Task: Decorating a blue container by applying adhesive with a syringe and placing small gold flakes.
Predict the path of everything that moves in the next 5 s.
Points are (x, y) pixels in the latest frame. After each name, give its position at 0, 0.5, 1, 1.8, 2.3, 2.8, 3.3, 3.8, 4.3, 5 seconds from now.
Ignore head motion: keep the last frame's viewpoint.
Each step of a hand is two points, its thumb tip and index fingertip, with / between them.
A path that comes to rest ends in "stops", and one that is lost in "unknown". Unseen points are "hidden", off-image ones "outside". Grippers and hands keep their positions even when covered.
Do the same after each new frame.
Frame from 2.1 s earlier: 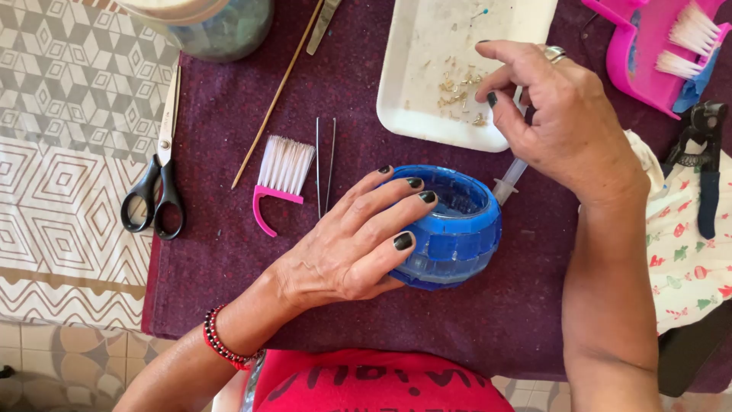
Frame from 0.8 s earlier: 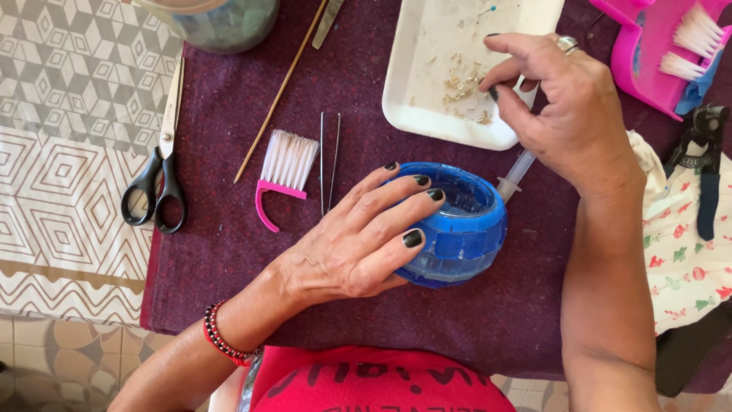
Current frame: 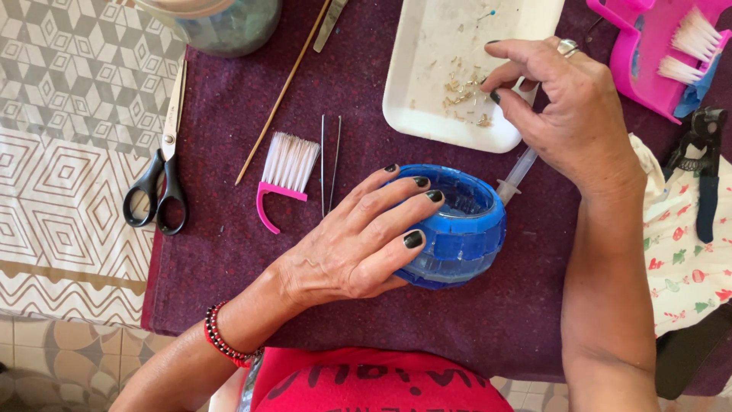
left hand: (419, 274)/(420, 242) (420, 273)/(421, 240) (420, 271)/(419, 243) (416, 271)/(423, 242) (417, 265)/(423, 241) (421, 267)/(404, 232) (425, 261)/(407, 235) stops
right hand: (506, 84)/(492, 49) (513, 86)/(496, 49) (488, 88)/(482, 52) (500, 80)/(501, 53) (485, 91)/(485, 62) (495, 88)/(508, 76) (484, 240)/(537, 270) (480, 248)/(520, 268) (483, 255)/(512, 237) (488, 262)/(546, 218)

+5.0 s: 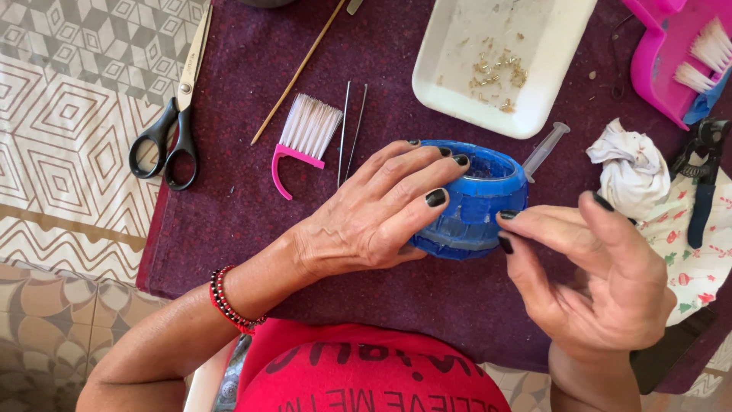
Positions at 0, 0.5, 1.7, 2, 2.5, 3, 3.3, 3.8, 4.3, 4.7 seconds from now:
blue mosaic container: (465, 199) (465, 199) (460, 198) (447, 185) (425, 150) (441, 166) (455, 185) (462, 190) (454, 192) (448, 188)
left hand: (445, 243)/(437, 207) (445, 242)/(436, 206) (435, 236)/(444, 175) (421, 229)/(425, 126) (417, 207)/(334, 96) (420, 210)/(383, 126) (427, 225)/(420, 156) (426, 221)/(440, 147) (430, 227)/(435, 179) (424, 230)/(426, 166)
right hand: (511, 238)/(587, 191) (509, 243)/(565, 216) (541, 238)/(638, 184) (534, 242)/(580, 226) (400, 223)/(403, 227) (414, 271)/(404, 273) (595, 181)/(606, 195) (556, 180)/(554, 173) (559, 113)/(574, 105) (542, 85)/(548, 81)

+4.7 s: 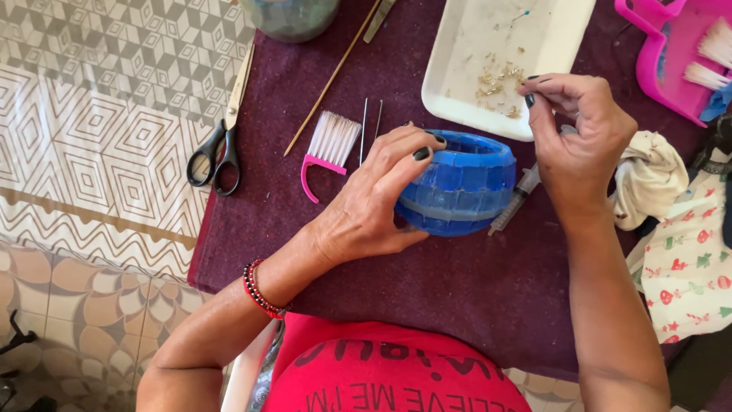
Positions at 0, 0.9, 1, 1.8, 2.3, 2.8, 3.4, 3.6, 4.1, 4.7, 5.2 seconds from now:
clear plastic syringe: (530, 180) (536, 183) (573, 178) (622, 157) (618, 151) (621, 150) (625, 148) (622, 151) (622, 155) (626, 145) (638, 151)
left hand: (435, 225)/(430, 162) (433, 231)/(430, 148) (429, 230)/(422, 141) (435, 225)/(432, 158) stops
right hand: (536, 89)/(539, 85) (523, 183)/(564, 157) (564, 183)/(592, 142) (621, 172)/(676, 177) (605, 192)/(658, 182) (638, 155)/(641, 182) (636, 154)/(642, 185) (638, 156)/(638, 190) (637, 166)/(634, 198) (653, 149)/(643, 183) (590, 214)/(686, 165)

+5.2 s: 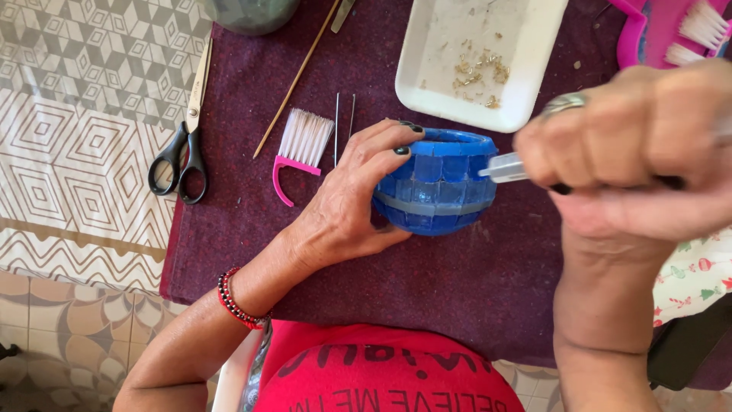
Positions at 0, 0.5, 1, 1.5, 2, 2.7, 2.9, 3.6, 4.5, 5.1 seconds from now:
clear plastic syringe: (623, 149) (607, 149) (611, 167) (645, 167) (553, 121) (500, 184) stops
right hand: (573, 215)/(675, 162) (645, 141)/(627, 184) (668, 157)/(619, 205) (620, 182)/(683, 195) (544, 137)/(526, 111) (526, 131)/(519, 124) (545, 47)/(539, 42) (512, 56)/(488, 54) (493, 55)/(495, 50) (501, 54)/(484, 48)

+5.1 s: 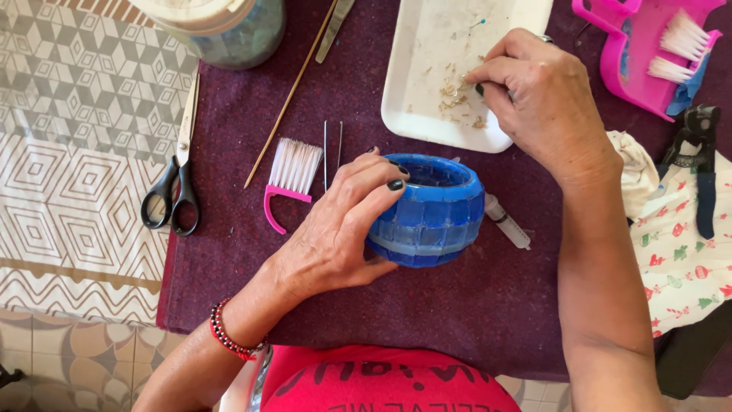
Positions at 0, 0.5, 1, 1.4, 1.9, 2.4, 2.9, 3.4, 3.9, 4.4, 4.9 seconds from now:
right hand: (484, 82)/(467, 77) (481, 73)/(482, 64) (464, 76)/(466, 71) (471, 72)/(468, 73) (481, 90)/(481, 96) (503, 181)/(502, 185) (460, 234)/(458, 217) (455, 225)/(450, 217) (466, 231)/(466, 215) (463, 239)/(446, 225) (495, 249)/(515, 215)

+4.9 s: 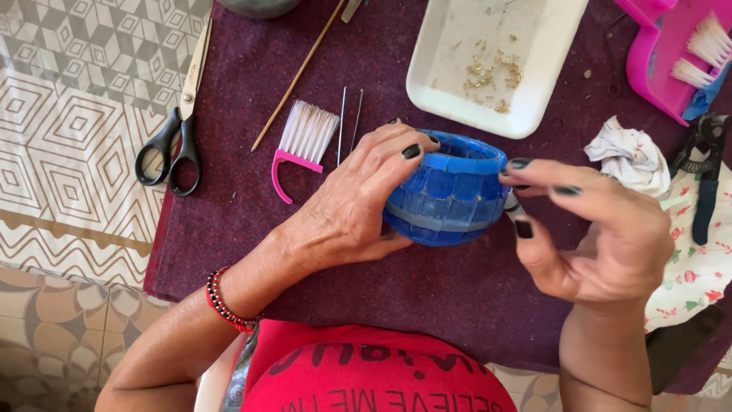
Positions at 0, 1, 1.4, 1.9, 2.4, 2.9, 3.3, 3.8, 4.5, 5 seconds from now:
clear plastic syringe: (511, 204) (511, 204) (566, 202) (666, 199) (624, 231) (612, 210) (605, 200) (603, 174) (589, 166) (590, 200)
left hand: (421, 232)/(429, 159) (421, 232)/(423, 168) (425, 222)/(433, 197) (432, 232)/(429, 200) stops
right hand: (525, 229)/(552, 195) (516, 215)/(529, 190) (496, 211)/(513, 185) outside/(699, 182) (694, 235)/(674, 266) (684, 196)/(670, 237) (697, 202)/(625, 194) (648, 143)/(669, 121) (606, 143)/(625, 132) (615, 220)/(613, 193)

